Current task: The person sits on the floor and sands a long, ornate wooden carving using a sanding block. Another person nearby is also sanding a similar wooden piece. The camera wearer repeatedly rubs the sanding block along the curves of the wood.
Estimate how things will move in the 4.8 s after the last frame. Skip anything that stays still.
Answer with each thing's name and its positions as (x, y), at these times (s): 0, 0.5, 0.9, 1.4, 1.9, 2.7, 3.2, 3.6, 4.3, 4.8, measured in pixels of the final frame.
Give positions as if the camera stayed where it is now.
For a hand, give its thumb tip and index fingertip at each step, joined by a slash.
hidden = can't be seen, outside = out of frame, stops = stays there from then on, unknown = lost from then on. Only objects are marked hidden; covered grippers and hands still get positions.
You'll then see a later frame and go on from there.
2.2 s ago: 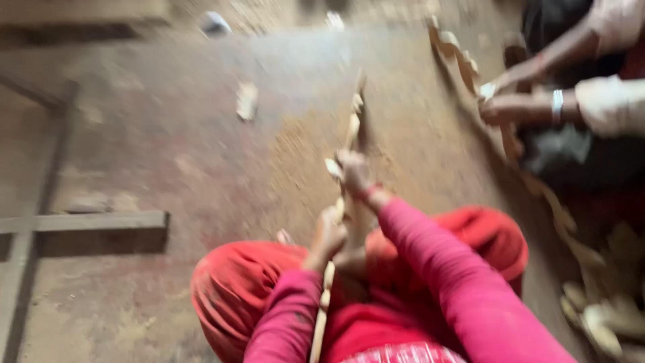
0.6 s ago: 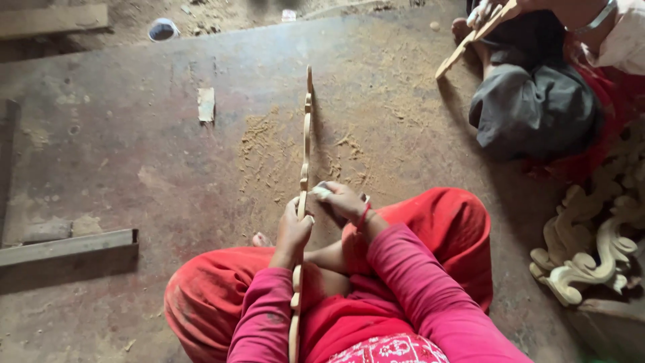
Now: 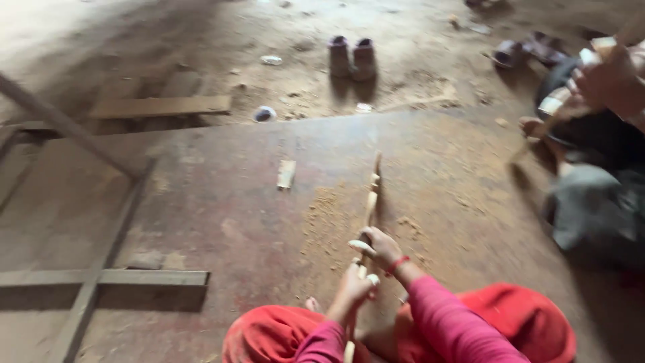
long carved wooden scroll strip: (362, 268) (375, 260) (376, 251) (372, 255) (380, 249) (360, 247) (359, 255) (357, 250) (364, 259) (364, 261)
small dark sanding block: (364, 240) (378, 237) (381, 229) (379, 223) (377, 227) (359, 211) (362, 218) (384, 220) (373, 230) (372, 234)
left hand: (374, 279)/(364, 263) (380, 275)/(379, 269) (383, 272)/(379, 266) (384, 277)/(377, 268) (392, 269)/(388, 263) (363, 266)/(356, 247) (364, 270)/(361, 245) (364, 270)/(362, 248) (368, 278)/(370, 259) (368, 279)/(371, 258)
right hand: (354, 245)/(362, 239) (365, 243)/(368, 235) (369, 233)/(375, 230) (372, 232)/(377, 235) (360, 221)/(365, 219) (349, 215)/(356, 217) (356, 217)/(359, 221) (378, 220)/(379, 217) (361, 232)/(366, 231) (360, 225)/(367, 222)

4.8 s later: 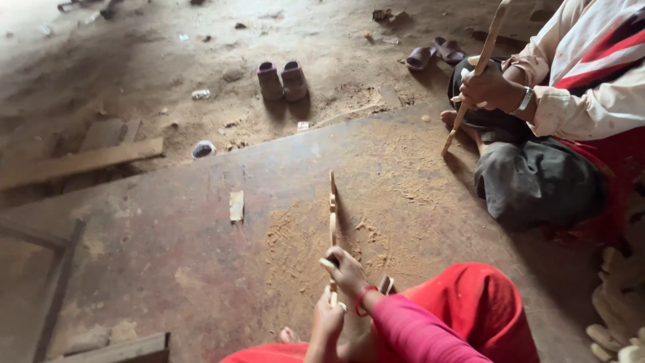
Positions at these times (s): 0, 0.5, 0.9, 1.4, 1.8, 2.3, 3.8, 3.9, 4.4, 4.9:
small dark sanding block: (333, 260) (338, 279) (342, 281) (335, 280) (330, 285) (340, 263) hidden (328, 284) (334, 275) (333, 287)
left hand: (341, 305)/(339, 283) (341, 295)/(340, 289) (346, 293)/(345, 287) (339, 298)/(340, 289) (336, 306)/(336, 292) (335, 299)/(333, 284) (352, 302)/(350, 286) (339, 307)/(337, 289) (345, 310)/(342, 297) (346, 307)/(345, 299)
right hand: (319, 255)/(325, 250) (339, 280)/(337, 268) (341, 282)/(336, 273) (336, 290)/(331, 287) (333, 292)/(330, 289) (336, 274)/(333, 269) (325, 289)/(323, 285) (325, 287)/(322, 280) stops

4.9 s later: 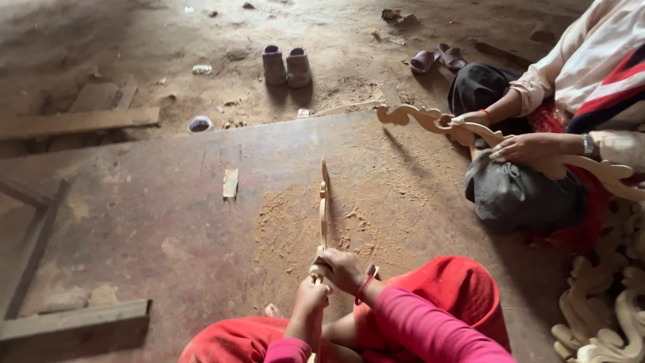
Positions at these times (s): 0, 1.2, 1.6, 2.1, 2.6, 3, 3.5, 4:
long carved wooden scroll strip: (319, 274) (316, 253) (320, 263) (327, 263) (326, 259) (325, 259) (332, 263) (331, 262)
small dark sanding block: (321, 262) (314, 237) (333, 246) (336, 259) (342, 257) (354, 248) (350, 258) (348, 257)
left hand: (327, 286)/(326, 279) (324, 268)/(326, 258) (326, 277)/(325, 264) (337, 280)/(325, 268) (340, 278)/(323, 268) (342, 280)/(319, 265) (352, 276)/(335, 268) (351, 279)/(336, 269)
right hand: (309, 260)/(315, 255) (311, 247)/(313, 242) (333, 246)/(332, 243) (337, 259)/(334, 255) (346, 264)/(338, 253) (356, 252)/(353, 249) (349, 260)/(349, 257) (353, 265)/(353, 261)

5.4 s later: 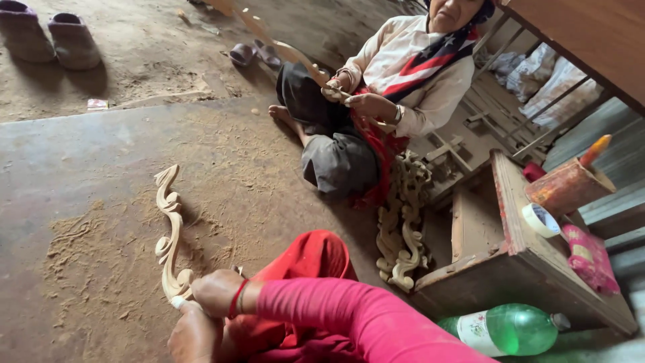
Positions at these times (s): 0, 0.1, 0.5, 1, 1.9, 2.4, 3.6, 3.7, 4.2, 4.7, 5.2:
long carved wooden scroll strip: (174, 295) (174, 296) (173, 299) (176, 300) (173, 299) (176, 305) (171, 300) (168, 308) (146, 317) (147, 319) (154, 330)
small dark sanding block: hidden hidden hidden hidden hidden hidden hidden hidden (182, 320) (166, 311) (156, 308)
left hand: (214, 309)/(186, 311) (216, 309)/(187, 312) (213, 312)/(181, 317) (217, 314)/(181, 315) (211, 313)/(184, 313) (208, 316)/(184, 315) (202, 309)/(188, 317) (186, 311)/(191, 325) (163, 335)/(157, 315) (167, 343)/(155, 313) (172, 343)/(164, 342)
right hand: (199, 300)/(203, 299) (198, 303)/(204, 302) (204, 308)/(206, 303) (200, 310)/(205, 307) (201, 309)/(201, 304) (197, 308)/(199, 303) (190, 304)/(194, 301) (188, 308)/(190, 304) (177, 324)/(172, 318) (165, 320)/(160, 311) (148, 320)/(154, 301)

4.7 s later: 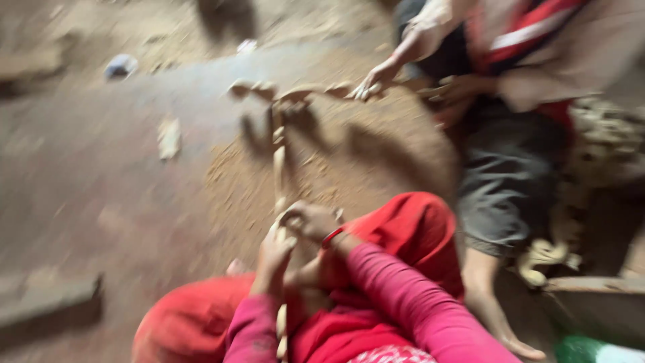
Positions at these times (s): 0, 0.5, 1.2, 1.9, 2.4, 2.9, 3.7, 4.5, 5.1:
long carved wooden scroll strip: (280, 220) (285, 229) (283, 229) (286, 227) (290, 216) (287, 232) (285, 233) (286, 228) (282, 229)
small dark sanding block: (290, 217) (285, 213) (285, 202) (285, 199) (282, 198) (279, 197) (278, 204) (281, 195) (294, 195)
left hand: (292, 241)/(286, 217) (296, 242)/(292, 240) (296, 244)/(289, 227) (296, 246)/(290, 226) (296, 241)/(289, 219) (296, 245)/(291, 228) stops
right hand: (289, 223)/(287, 216) (279, 220)/(284, 207) (271, 205)/(280, 202) (272, 199)/(284, 201) (272, 202)/(280, 200) (269, 202)/(278, 203) (269, 197)/(277, 199) (271, 196)/(277, 202) (287, 194)/(290, 199)

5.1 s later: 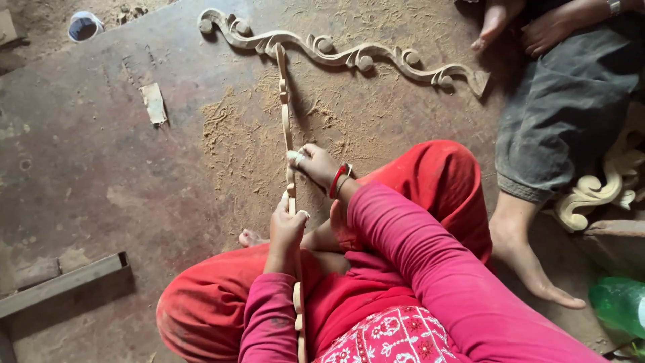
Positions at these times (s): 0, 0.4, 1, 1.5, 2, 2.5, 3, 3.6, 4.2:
small dark sanding block: (300, 154) (303, 169) (308, 171) (297, 176) (295, 174) (304, 185) (296, 174) (310, 159) (297, 161)
left hand: (304, 212)/(296, 190) (313, 207)/(297, 187) (313, 207)/(300, 182) (315, 200)/(301, 185) (314, 203)/(306, 196) (313, 202)/(309, 188) (311, 200)/(307, 185) (304, 205)/(298, 179) (302, 204)/(294, 181)
right hand: (292, 155)/(296, 159) (295, 174)/(297, 164) (295, 179)/(304, 173) (286, 187)/(299, 177) (282, 185)/(298, 178) (287, 192)/(298, 179) (284, 188)/(297, 176) (299, 165)/(309, 164) (286, 169)/(300, 171)

